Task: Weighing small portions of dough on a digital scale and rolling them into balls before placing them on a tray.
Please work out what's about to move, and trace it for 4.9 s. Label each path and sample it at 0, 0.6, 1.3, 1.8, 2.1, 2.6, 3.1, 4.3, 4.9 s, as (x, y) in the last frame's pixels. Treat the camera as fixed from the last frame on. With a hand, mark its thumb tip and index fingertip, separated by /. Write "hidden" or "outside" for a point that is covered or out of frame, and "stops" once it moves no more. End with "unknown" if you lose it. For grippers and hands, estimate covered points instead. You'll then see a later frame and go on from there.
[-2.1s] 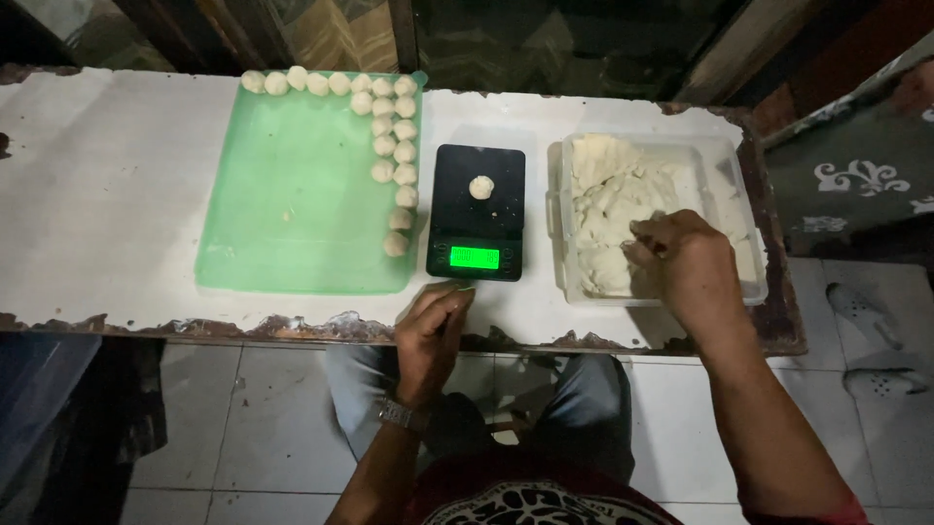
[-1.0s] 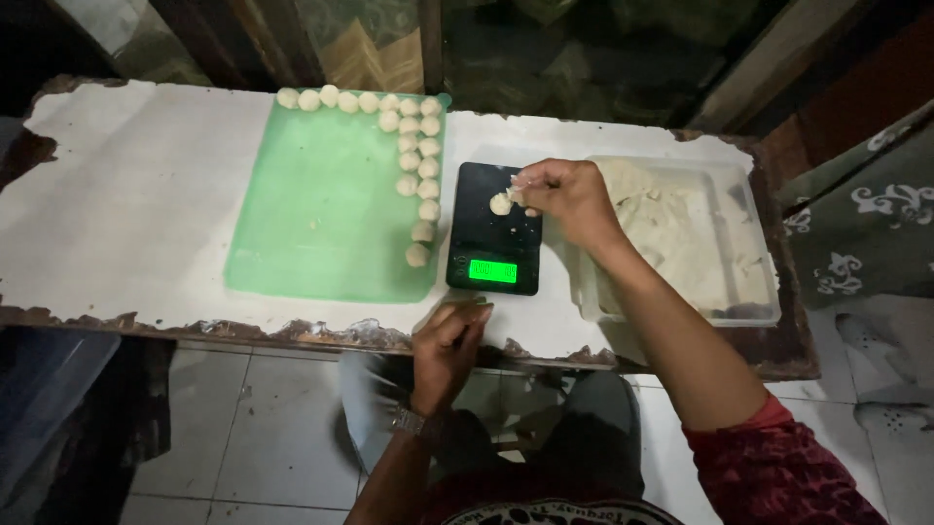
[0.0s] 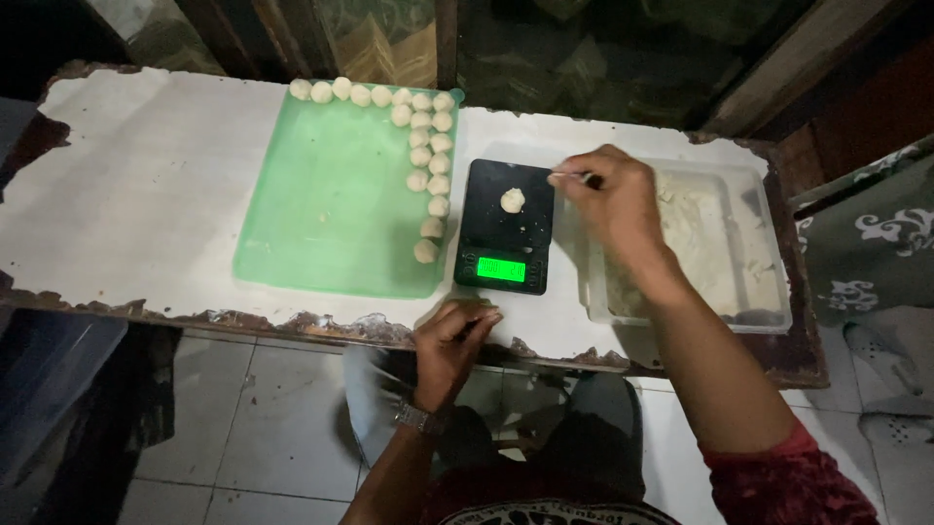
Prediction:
small dough ball: (512, 201) (512, 201) (513, 192) hidden hidden hidden hidden hidden (566, 332)
left hand: (498, 315)/(495, 307) (495, 288)/(502, 283) (522, 193)/(518, 174) (581, 390)/(541, 315) (533, 335)/(567, 318) (514, 318)/(535, 304) (574, 402)/(562, 377) (528, 363)/(524, 331) (569, 346)/(556, 289)
right hand: (558, 184)/(556, 170) (693, 253)/(686, 247) (700, 277)/(698, 269) (575, 336)/(558, 326) (540, 367)/(544, 317) (535, 344)/(524, 295) (525, 363)/(520, 304) (514, 333)/(539, 275) (575, 347)/(573, 322)

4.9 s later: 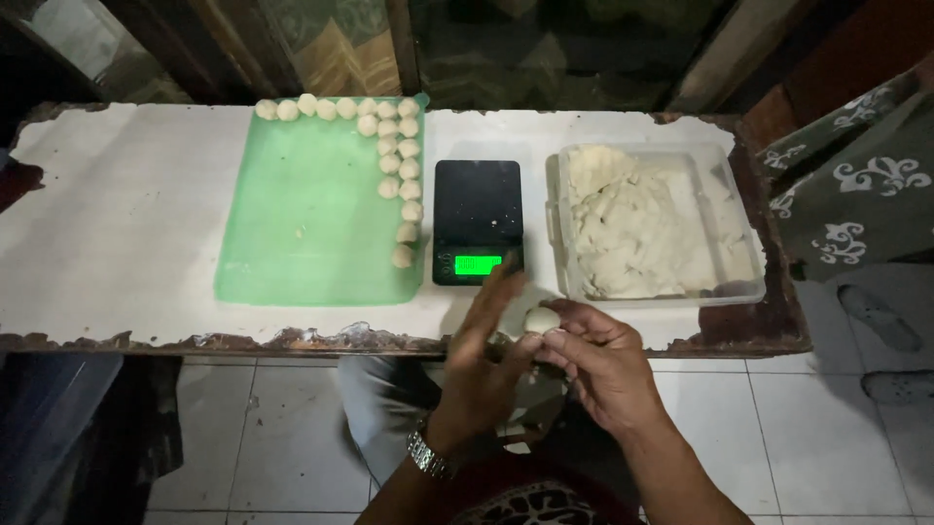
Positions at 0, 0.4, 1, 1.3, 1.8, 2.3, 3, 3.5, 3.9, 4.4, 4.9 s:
small dough ball: (541, 321) (552, 318) (560, 317) (549, 325) (543, 326) (538, 319) (527, 335) (522, 344) (531, 321) hidden hidden
left hand: (534, 335)/(520, 280) (545, 342)/(536, 320) (555, 349)/(536, 309) (541, 343)/(536, 309) (530, 356)/(527, 323) (544, 350)/(537, 323) (526, 359)/(521, 317) (516, 370)/(505, 316) (540, 387)/(509, 307) (467, 320)/(471, 299) (456, 335)/(493, 293)
right hand: (550, 335)/(547, 310) (563, 326)/(563, 314) (573, 333)/(566, 310) (566, 339)/(560, 307) (560, 329)/(559, 322) (550, 347)/(550, 310) (543, 354)/(548, 322) (533, 364)/(532, 330) (542, 338)/(542, 319) (507, 370)/(504, 325) (468, 383)/(441, 317)

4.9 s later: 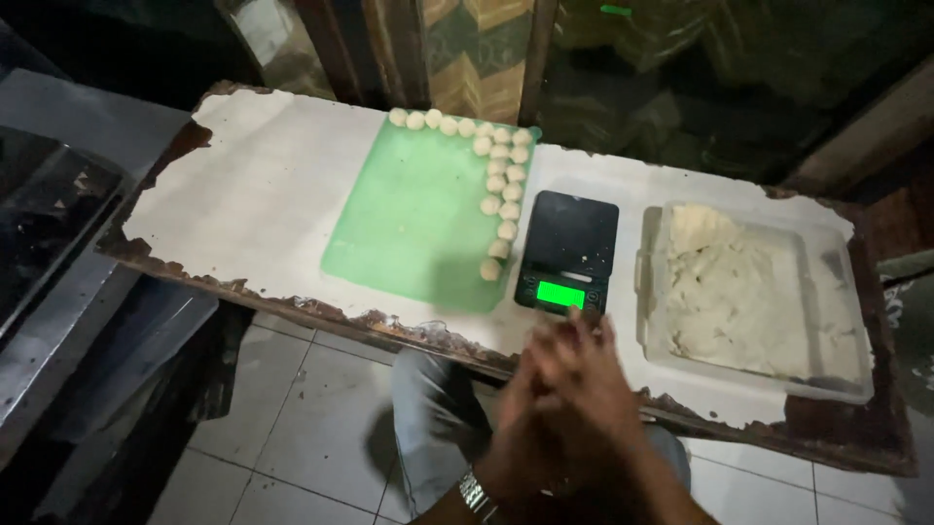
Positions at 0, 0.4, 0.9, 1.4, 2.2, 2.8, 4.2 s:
small dough ball: hidden hidden (446, 248) (458, 145) (464, 143) stops
left hand: (550, 352)/(591, 323) (574, 392)/(580, 393) (459, 253)/(456, 236) (462, 149)/(455, 130) (487, 152)/(483, 158) (733, 382)/(759, 363) (702, 367)/(731, 353)
right hand: (536, 406)/(527, 335) (613, 367)/(636, 312) (747, 356)/(777, 328) (746, 357)/(757, 330) (756, 361)/(758, 339) (777, 302)/(767, 254) (742, 301)/(754, 288)

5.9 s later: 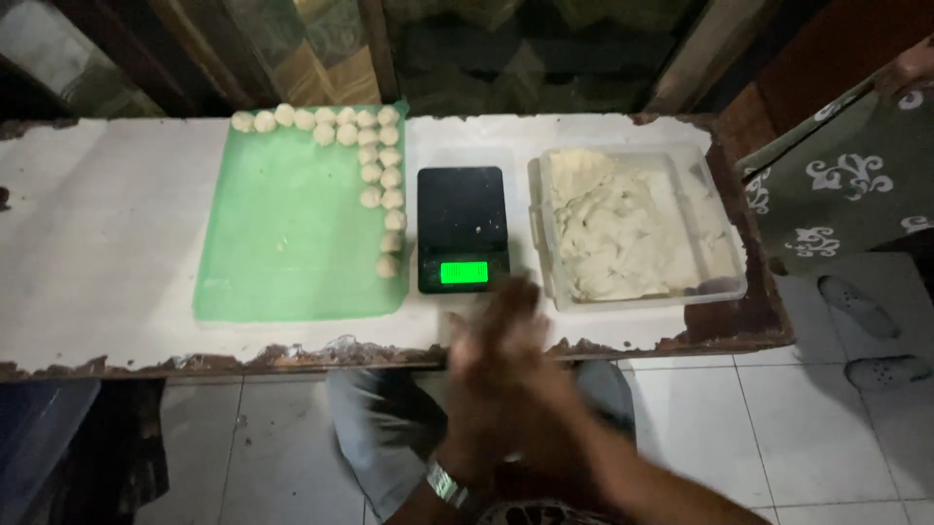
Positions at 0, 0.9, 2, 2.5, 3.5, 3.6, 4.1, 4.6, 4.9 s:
small dough ball: hidden hidden (498, 351) (502, 350) (470, 150) (470, 150) (468, 181) (467, 210) (464, 210)
left hand: (505, 329)/(513, 284) (531, 361)/(540, 335) (500, 378)/(497, 321) (509, 371)/(503, 329) (460, 189)/(455, 156) (474, 169)/(459, 134) (471, 139)/(465, 132) (462, 203)/(471, 186) (495, 283)/(499, 293)
right hand: (480, 368)/(508, 327) (561, 317)/(562, 261) (513, 355)/(514, 344) (513, 355)/(510, 340) (654, 284)/(653, 280) (651, 279)/(651, 274) (673, 290)/(666, 287) (667, 291)/(660, 286) (651, 275)/(661, 257)

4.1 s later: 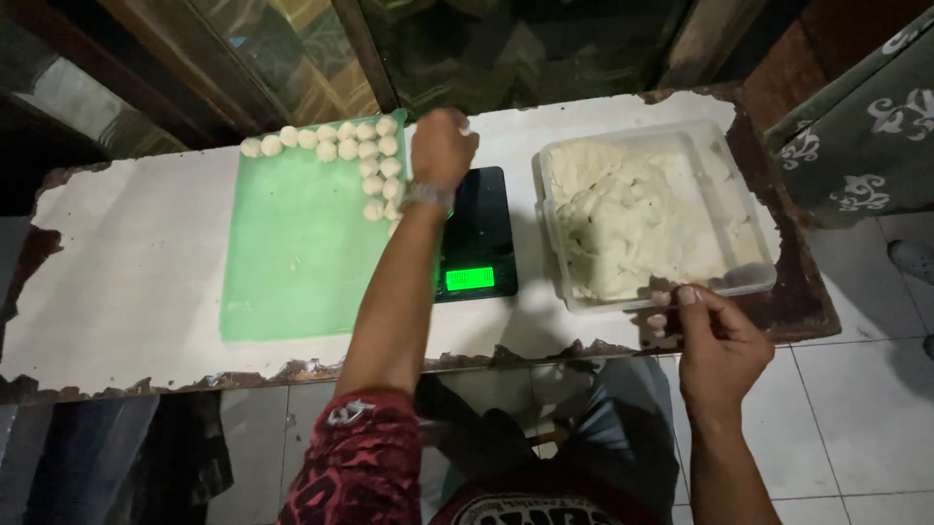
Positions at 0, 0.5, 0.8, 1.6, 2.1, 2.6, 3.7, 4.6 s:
small dough ball: (469, 189) (470, 218) stops
small pinch of dough: hidden hidden hidden hidden (690, 234) (667, 287) hidden hidden
left hand: (472, 143)/(466, 136) (461, 213)/(468, 196) (496, 294)/(500, 305) (597, 268)/(612, 250) (604, 270)/(616, 252) (668, 299)/(656, 266) (494, 254)/(493, 244) (471, 227)/(460, 198)
right hand: (687, 290)/(679, 286) (679, 292)/(672, 286) (661, 275)/(670, 255) (630, 271)/(628, 249) (693, 245)/(702, 232) (681, 278)/(684, 270) (661, 267)/(663, 266) (689, 254)/(688, 257)

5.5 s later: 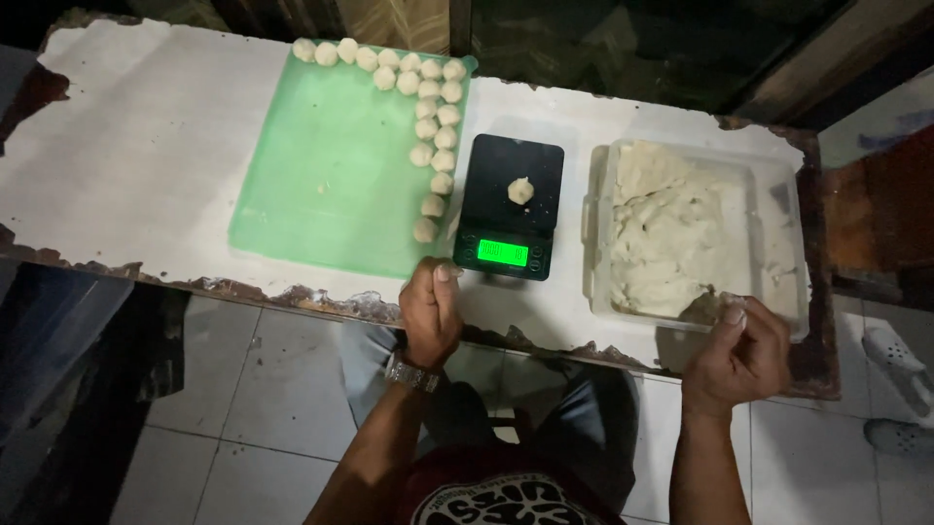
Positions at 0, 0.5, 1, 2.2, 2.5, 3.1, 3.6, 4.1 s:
small pinch of dough: hidden hidden hidden (656, 217) (551, 201) (518, 183) hidden hidden
left hand: (440, 271)/(456, 273) (455, 273)/(459, 254) (467, 266)/(474, 266) (467, 271)/(458, 279) (469, 267)/(462, 273) (465, 273)/(466, 268) stops
right hand: (739, 304)/(731, 301) (731, 288)/(738, 291) (689, 277)/(689, 256) (671, 213)/(681, 203) (561, 207)/(563, 195) (523, 186)/(524, 182) (536, 192)/(532, 179) (538, 180)/(530, 175)

